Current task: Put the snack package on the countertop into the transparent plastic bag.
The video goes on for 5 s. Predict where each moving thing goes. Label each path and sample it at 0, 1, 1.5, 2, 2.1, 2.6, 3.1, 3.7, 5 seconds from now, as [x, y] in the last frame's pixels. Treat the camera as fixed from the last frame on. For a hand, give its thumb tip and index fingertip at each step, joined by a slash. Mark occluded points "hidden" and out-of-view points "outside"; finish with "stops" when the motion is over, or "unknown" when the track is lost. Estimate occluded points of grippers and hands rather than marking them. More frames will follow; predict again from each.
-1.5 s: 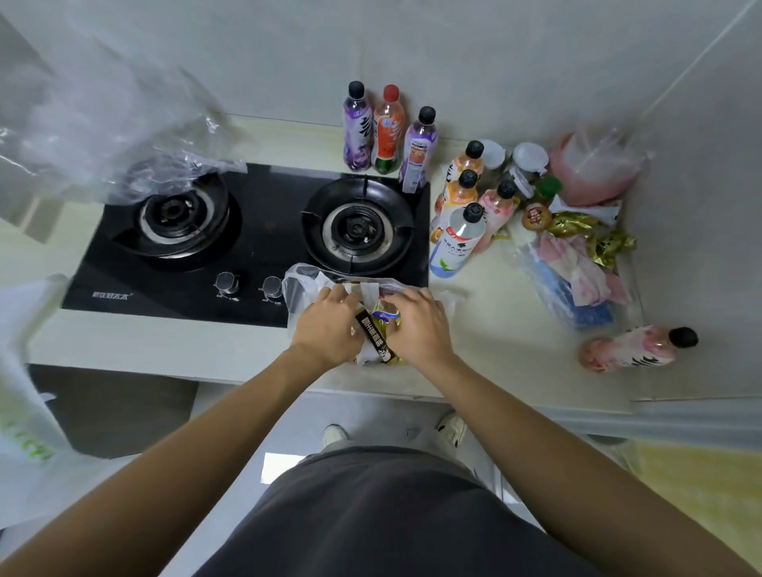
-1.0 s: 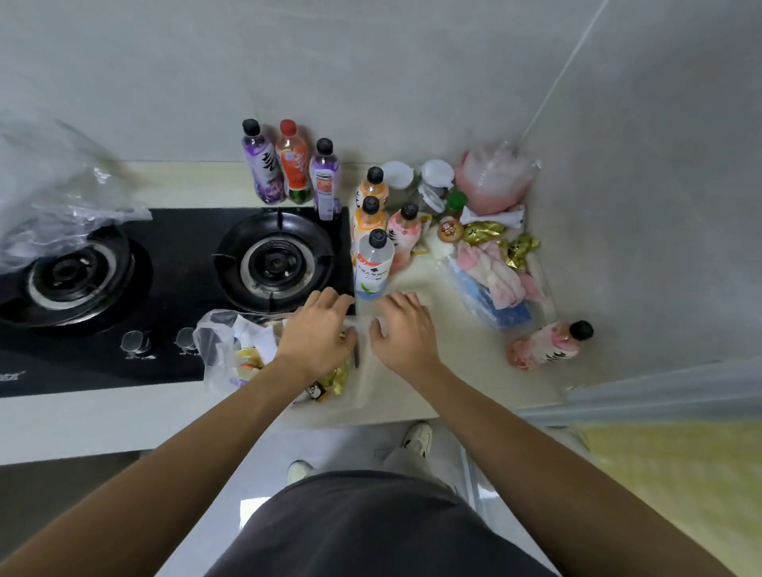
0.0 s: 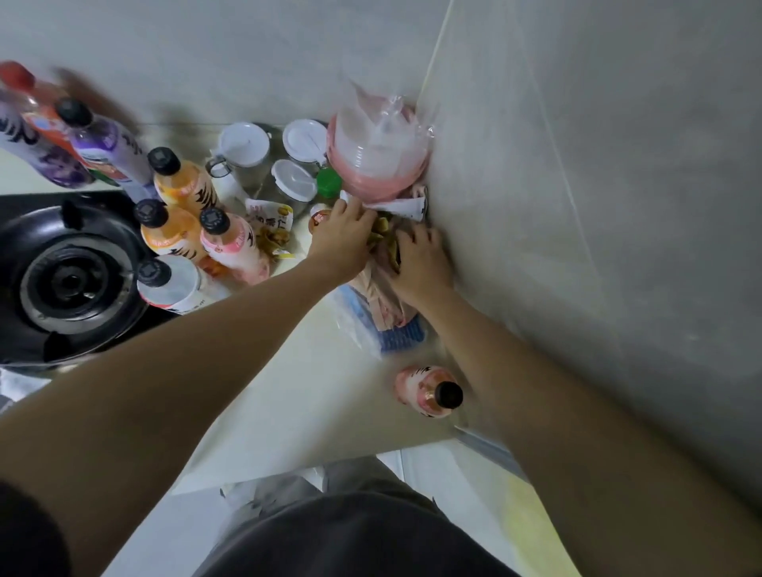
gold foil snack packet: [379, 228] [290, 298] [44, 433] [18, 428] [18, 426] [6, 439] outside stops
gold foil snack packet: [394, 250] [351, 290] outside outside outside outside stops
round brown snack packet: [319, 218] [319, 218] [319, 218] [319, 218] [319, 218] [319, 218] [319, 218] [322, 212] [140, 416]
long white snack packet: [399, 207] [399, 207] [399, 207] [399, 207] [399, 207] [399, 207] [399, 207] [371, 210] [165, 392]
left hand: [357, 247]/[365, 220] [300, 310]/[282, 288] [65, 444]/[36, 435] [17, 449]/[1, 429] [13, 454]/[1, 420] [42, 433]/[35, 395] [251, 359]/[255, 323] [348, 240]/[340, 211] [125, 429]/[111, 401]
right hand: [379, 260]/[396, 237] [350, 285]/[379, 268] [119, 416]/[140, 396] [82, 428]/[99, 396] [87, 425]/[96, 383] [107, 411]/[112, 379] [308, 310]/[319, 290] [391, 236]/[393, 215] [182, 415]/[195, 405]

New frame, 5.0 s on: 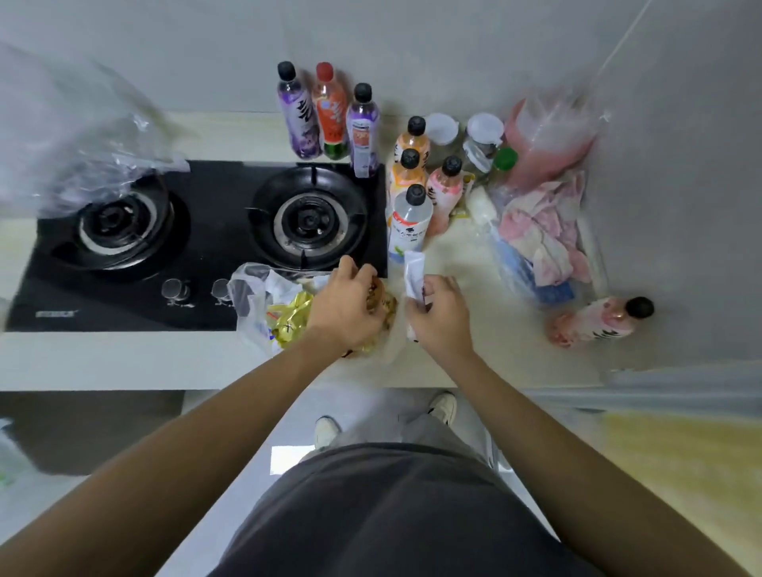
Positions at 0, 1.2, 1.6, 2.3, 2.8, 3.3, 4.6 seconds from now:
transparent plastic bag with red logo: [298, 315] [339, 323] [327, 325] [306, 323] [355, 305] [429, 305] [417, 332]
round brown snack packet: [381, 303] [330, 321] [327, 320] hidden hidden hidden hidden
long white snack packet: [414, 280] [337, 295] [337, 295] [337, 295] hidden hidden hidden
left hand: [380, 306]/[370, 286] [340, 341]/[331, 304] [278, 299]/[243, 297] [249, 276]/[225, 290] [228, 153]/[250, 195] [299, 230]/[298, 265] [394, 342]/[401, 327]
right hand: [413, 305]/[421, 300] [396, 298]/[411, 278] [392, 289]/[397, 302] [397, 221]/[394, 239] [503, 172]/[513, 209] [553, 236]/[549, 256] [465, 330]/[455, 330]

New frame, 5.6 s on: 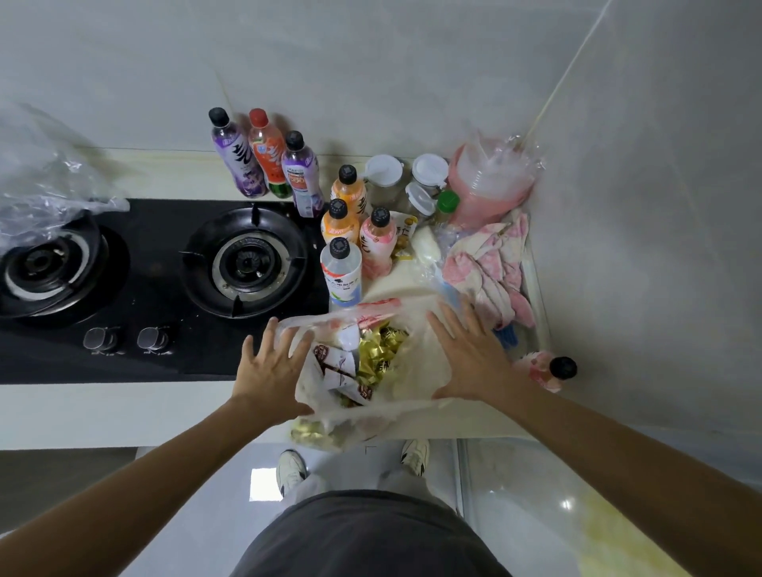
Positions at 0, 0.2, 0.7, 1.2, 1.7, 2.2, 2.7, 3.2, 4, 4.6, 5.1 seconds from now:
transparent plastic bag with red logo: [369, 369] [392, 359] [373, 355] [374, 361] [382, 366] stops
white and gold snack pouch: [404, 232] [404, 232] [404, 232] [404, 232] [404, 232] [402, 235] [449, 225] [417, 252] [383, 303] [371, 353] hidden
white and yellow snack pouch: hidden hidden hidden hidden hidden hidden [431, 212] [431, 212] [439, 235] [410, 335] [400, 338]
left hand: [320, 405]/[307, 323] [337, 387]/[330, 308] [322, 381]/[330, 336] [334, 381]/[329, 327] [365, 254]/[351, 241] [403, 232]/[403, 217] [423, 249]/[421, 242] [428, 258]/[418, 254] [388, 316]/[386, 305] [380, 355]/[361, 340] [402, 327]/[392, 302]
right hand: [429, 397]/[436, 312] [445, 383]/[463, 301] [426, 379]/[425, 315] [416, 362]/[419, 316] [410, 258]/[410, 240] [417, 251]/[412, 254] [465, 251]/[473, 252] [452, 242]/[449, 251] [444, 237]/[445, 250] [416, 327]/[424, 329] [444, 290]/[446, 284]

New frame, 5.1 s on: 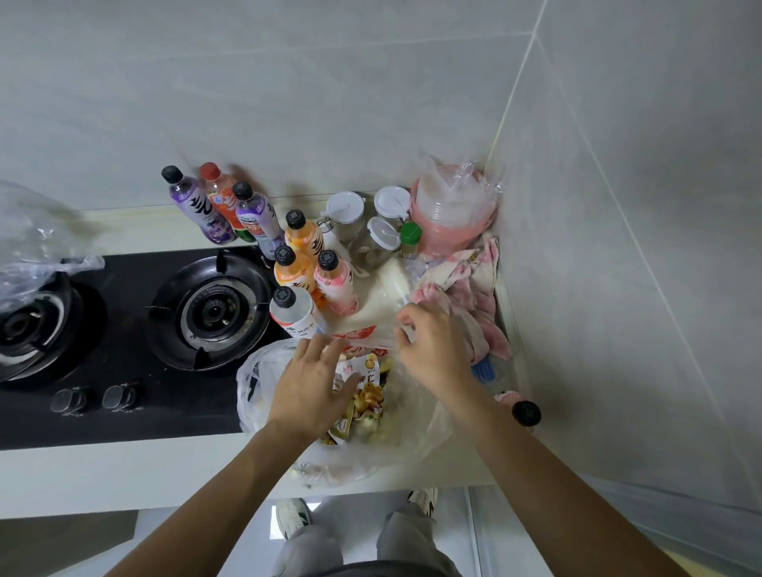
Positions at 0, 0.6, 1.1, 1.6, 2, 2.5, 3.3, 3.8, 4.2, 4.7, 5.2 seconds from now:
transparent plastic bag with red logo: [351, 416] [351, 416] [351, 416] [351, 416] [344, 403] [350, 401] [293, 399] [175, 413] [35, 390] outside [48, 214]
small blue and white snack packet: hidden hidden [368, 295] [335, 384] [337, 437] [337, 437] hidden hidden hidden hidden hidden
left hand: [356, 374]/[347, 347] [373, 352]/[368, 334] [366, 352]/[364, 333] [302, 392]/[307, 367] [262, 402]/[238, 384] [264, 401]/[248, 413] [19, 280]/[40, 325] outside outside outside outside
right hand: [401, 330]/[402, 324] [365, 287]/[333, 262] [384, 298]/[379, 299] [344, 384]/[341, 369] [407, 395]/[420, 354] [402, 397]/[423, 397] [384, 293]/[364, 343] [105, 268]/[90, 349] outside outside outside

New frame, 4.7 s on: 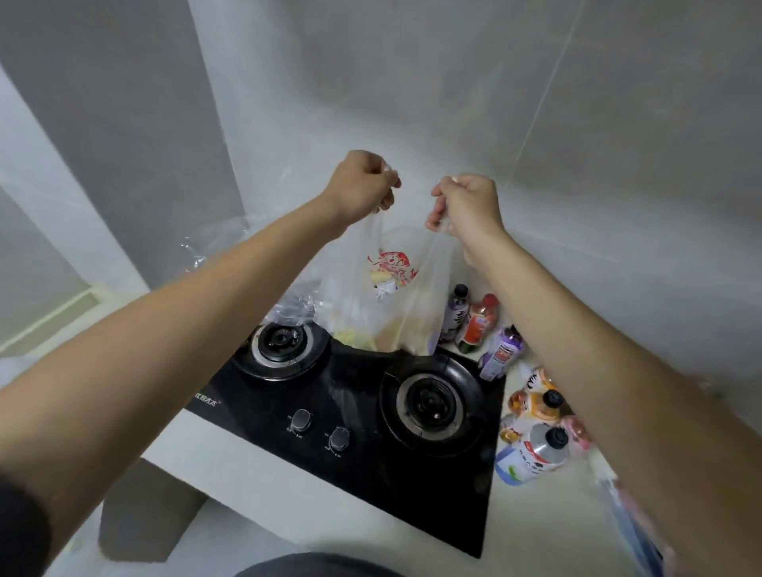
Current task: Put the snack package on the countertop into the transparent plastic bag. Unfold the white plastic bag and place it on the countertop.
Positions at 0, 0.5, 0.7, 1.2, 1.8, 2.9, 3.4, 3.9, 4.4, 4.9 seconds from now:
white plastic bag with green print: [14, 457] [14, 457] [14, 457] [14, 457] [14, 457] outside outside outside outside outside
left hand: [385, 178]/[393, 191] [373, 207]/[374, 217] [365, 208]/[358, 216] [244, 314]/[233, 291] outside outside outside outside outside outside
right hand: [447, 193]/[436, 200] [422, 214]/[418, 221] [418, 213]/[424, 225] [295, 307]/[300, 283] [67, 458]/[78, 423] [96, 395]/[124, 378] [80, 414]/[109, 411] [91, 415]/[118, 416] [101, 397]/[108, 400] [184, 473]/[191, 481]

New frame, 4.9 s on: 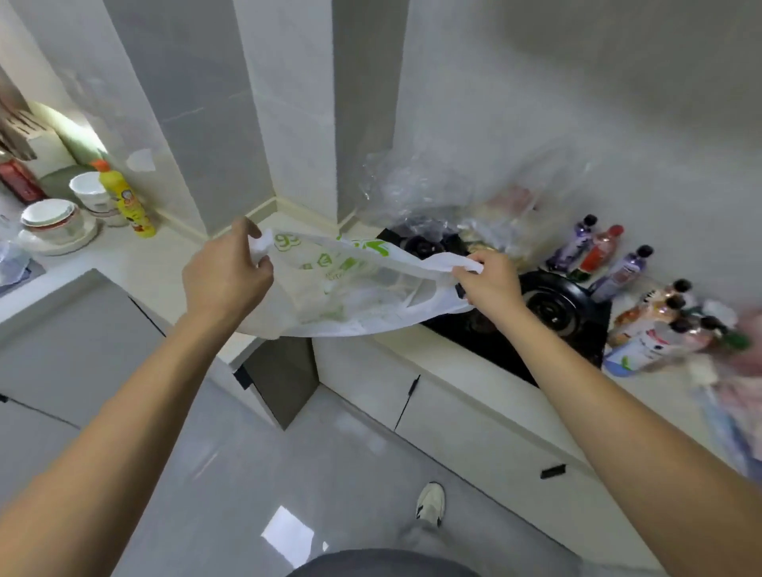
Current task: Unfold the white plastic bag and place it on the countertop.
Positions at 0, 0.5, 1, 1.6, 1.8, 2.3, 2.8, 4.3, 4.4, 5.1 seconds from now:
white plastic bag with green print: [351, 285] [618, 369] outside [699, 403] [681, 392] [648, 405] [653, 411] [643, 417] [647, 415] [632, 427]
left hand: [261, 253]/[253, 232] [522, 296]/[521, 278] [645, 338]/[651, 310] [642, 373]/[642, 356] [629, 381]/[642, 367] [619, 388]/[620, 391] [617, 392]/[616, 398] [599, 423]/[606, 384] [600, 421]/[608, 389] [578, 427]/[599, 405]
right hand: [459, 271]/[460, 278] [724, 376]/[727, 394] outside outside outside/[748, 390] [677, 438]/[657, 426] [673, 440]/[679, 455] [697, 477]/[667, 443] [702, 466]/[672, 445] [655, 480]/[645, 434]

